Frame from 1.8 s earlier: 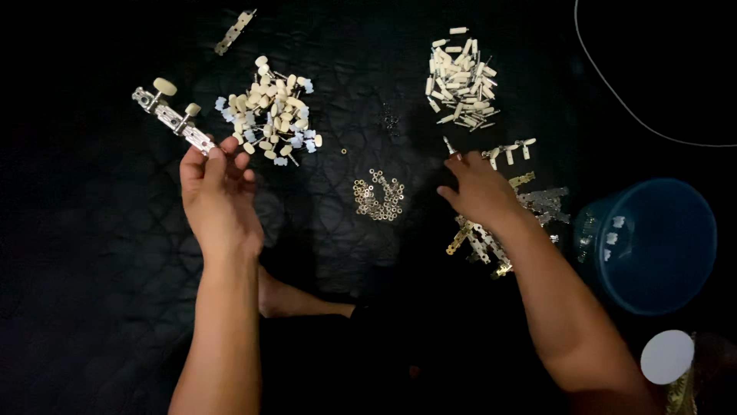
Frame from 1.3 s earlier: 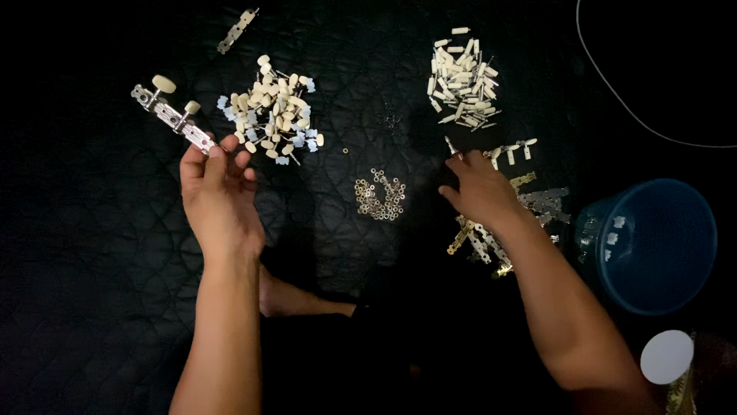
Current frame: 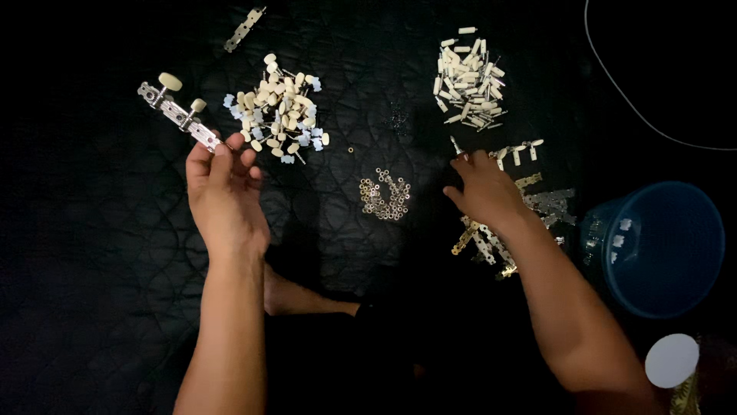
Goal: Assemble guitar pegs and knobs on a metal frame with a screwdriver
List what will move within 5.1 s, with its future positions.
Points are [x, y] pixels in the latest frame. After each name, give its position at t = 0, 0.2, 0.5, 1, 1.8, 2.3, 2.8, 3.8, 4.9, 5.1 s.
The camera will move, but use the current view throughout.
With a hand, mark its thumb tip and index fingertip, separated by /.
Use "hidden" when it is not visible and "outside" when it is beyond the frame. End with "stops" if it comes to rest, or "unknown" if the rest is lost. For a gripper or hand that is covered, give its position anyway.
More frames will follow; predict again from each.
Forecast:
metal tuner frame with cream knobs: [180, 116] [181, 117] [181, 117] [185, 115] [183, 116] [197, 112] [262, 102] [402, 164] [384, 178] [378, 175]
left hand: [219, 148]/[214, 137] [221, 148]/[215, 137] [221, 148]/[215, 138] [225, 148]/[219, 138] [222, 148]/[216, 137] [235, 150]/[229, 137] [284, 148]/[279, 135] [394, 210]/[401, 187] [395, 224]/[410, 209] [389, 220]/[404, 203]
right hand: [450, 187]/[457, 163] [449, 187]/[455, 163] [449, 189]/[455, 164] [437, 214]/[433, 199] [447, 184]/[452, 167] [458, 131]/[455, 114] [450, 118]/[449, 120] [425, 200]/[421, 188] [409, 204]/[406, 195] [401, 207]/[391, 198]

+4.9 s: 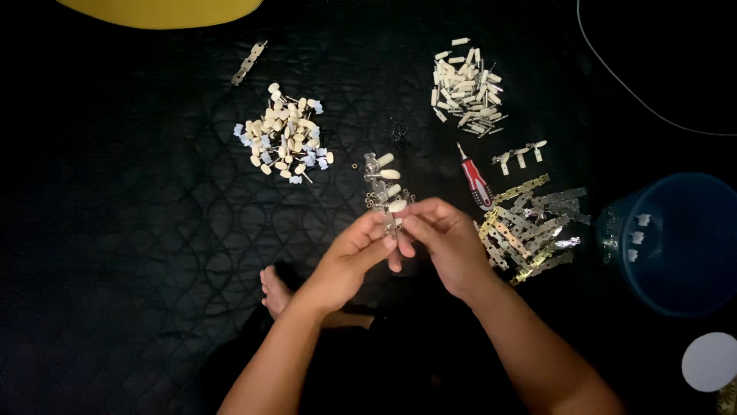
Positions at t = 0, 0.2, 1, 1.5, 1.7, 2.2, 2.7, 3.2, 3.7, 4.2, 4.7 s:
metal tuner frame with cream knobs: [380, 194] [374, 191] [392, 192] [403, 196] [386, 183] [280, 143] [274, 143] [272, 143] [272, 143] [288, 144] [349, 156]
left hand: [393, 238]/[406, 222] [387, 234]/[401, 216] [383, 237]/[403, 212] [379, 230]/[398, 208] [368, 222]/[382, 200] [297, 190]/[296, 168] [289, 188]/[285, 162] [288, 191]/[285, 164] [289, 191]/[286, 164] [300, 190]/[299, 166] [342, 200]/[351, 176]
right hand: [406, 217]/[404, 208] [399, 220]/[390, 212] [391, 228]/[386, 211] [386, 228]/[382, 211] [396, 221]/[390, 196] [421, 193]/[423, 172] [413, 197]/[421, 175] [413, 198]/[419, 177] [390, 200]/[387, 190] [385, 195]/[386, 196] [361, 197]/[358, 188]

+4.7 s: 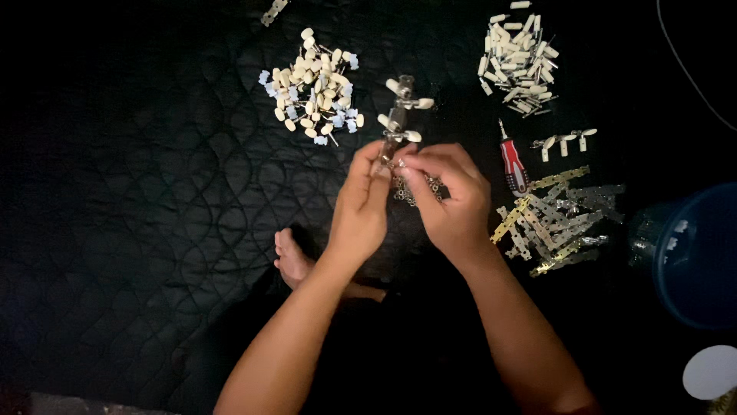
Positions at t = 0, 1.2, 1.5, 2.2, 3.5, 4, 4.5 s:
metal tuner frame with cream knobs: [396, 121] [418, 135] [416, 135] [431, 139] [345, 102] [347, 101] [353, 104]
small metal gear: [398, 165] [396, 170] [397, 168] [412, 174] [350, 147] [350, 144] [356, 147]
left hand: [382, 169]/[394, 144] [393, 182]/[402, 149] [392, 180]/[402, 151] [408, 184]/[423, 154] [349, 157]/[355, 128] stops
right hand: [405, 169]/[403, 158] [401, 171]/[404, 165] [403, 171]/[403, 168] [415, 180]/[427, 146] [452, 127]/[454, 116] [443, 119]/[444, 116] [457, 109]/[459, 106]

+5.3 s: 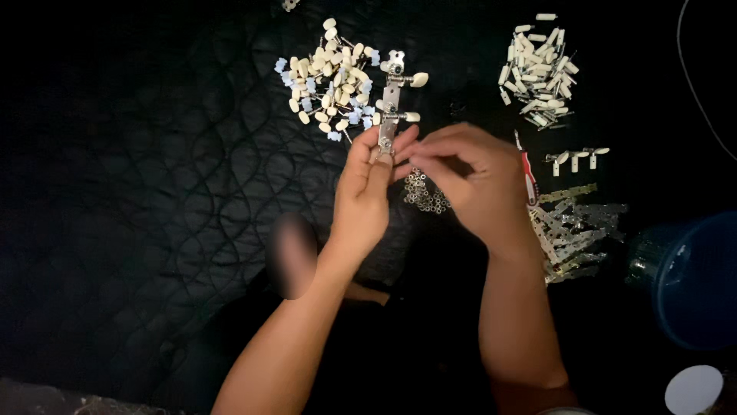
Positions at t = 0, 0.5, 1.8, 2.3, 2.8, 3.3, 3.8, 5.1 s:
metal tuner frame with cream knobs: [390, 104] [406, 109] [411, 115] [425, 120] [429, 130] [430, 123] [438, 131] [409, 111]
small metal gear: [386, 145] [395, 148] [396, 155] [406, 161] [408, 166] [404, 160] [410, 168] [397, 155]
left hand: [383, 158]/[392, 130] [389, 163]/[399, 132] [391, 170]/[396, 135] [398, 175]/[406, 141] [396, 174]/[401, 131] [397, 173]/[406, 136] [399, 176]/[411, 141] [387, 169]/[393, 139]
right hand: [414, 154]/[414, 147] [408, 154]/[405, 148] [398, 156]/[428, 148] [403, 166]/[418, 126] [401, 174]/[419, 132] [398, 180]/[416, 135] [404, 173]/[414, 139] [396, 172]/[405, 132]

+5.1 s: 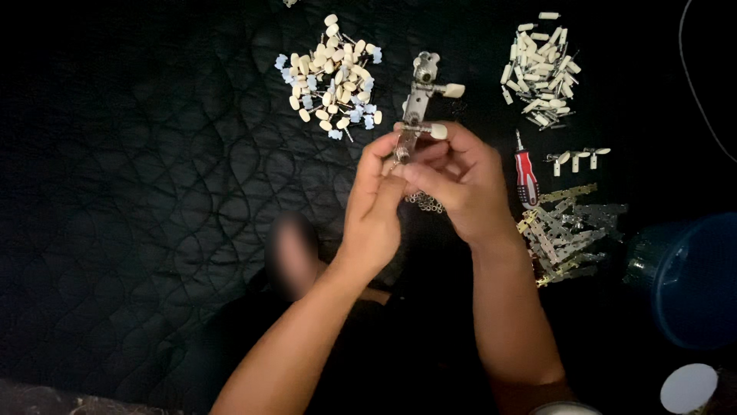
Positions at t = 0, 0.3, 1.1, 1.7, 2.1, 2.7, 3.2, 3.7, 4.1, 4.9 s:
metal tuner frame with cream knobs: [415, 110] [422, 115] [425, 125] [427, 130] [427, 132] [413, 119] [401, 115] [394, 107] [405, 111] [421, 126]
stars-and-stripes screwdriver: [525, 171] [525, 171] [525, 171] [525, 171] [525, 171] [525, 171] [525, 171] [523, 163] [515, 197] [462, 221]
small metal gear: [402, 153] [404, 158] [408, 166] [412, 161] [414, 158] [407, 153] [401, 149] [392, 143] [402, 148] [416, 161]
left hand: [392, 168]/[398, 138] [395, 170]/[401, 137] [406, 175]/[407, 141] [410, 181]/[421, 146] [407, 175]/[414, 140] [407, 168]/[414, 134] [401, 164]/[407, 132] [393, 158]/[397, 126] [399, 163]/[404, 130] [411, 175]/[417, 142]
right hand: [401, 171]/[410, 131] [405, 162]/[409, 131] [407, 166]/[416, 134] [410, 174]/[428, 129] [414, 177]/[422, 132] [427, 160]/[421, 123] [441, 147]/[431, 112] [525, 186]/[540, 170] [509, 231]/[530, 189] [465, 239]/[471, 218]

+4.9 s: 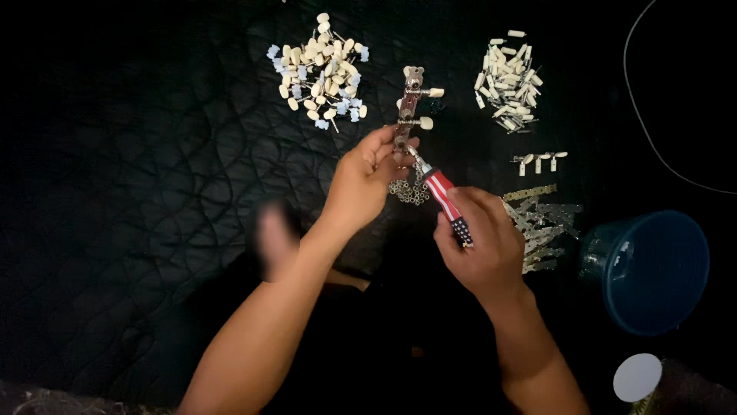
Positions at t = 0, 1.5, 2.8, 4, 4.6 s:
metal tuner frame with cream knobs: [407, 112] [423, 124] [406, 111] [405, 111] [401, 106]
stars-and-stripes screwdriver: [442, 196] [443, 197] [431, 185] [424, 185] [425, 183]
white cylindrical tuner peg: hidden [397, 129] [378, 120] [374, 114] [369, 114]
small metal gear: [401, 144] [406, 146] [389, 137] [387, 135] [385, 132]
left hand: [396, 157]/[403, 127] [396, 155]/[406, 121] [380, 152]/[389, 116] stops
right hand: [444, 214]/[450, 192] [448, 210]/[452, 187] [448, 206]/[452, 186] [462, 195]/[446, 186] [426, 215]/[445, 192]

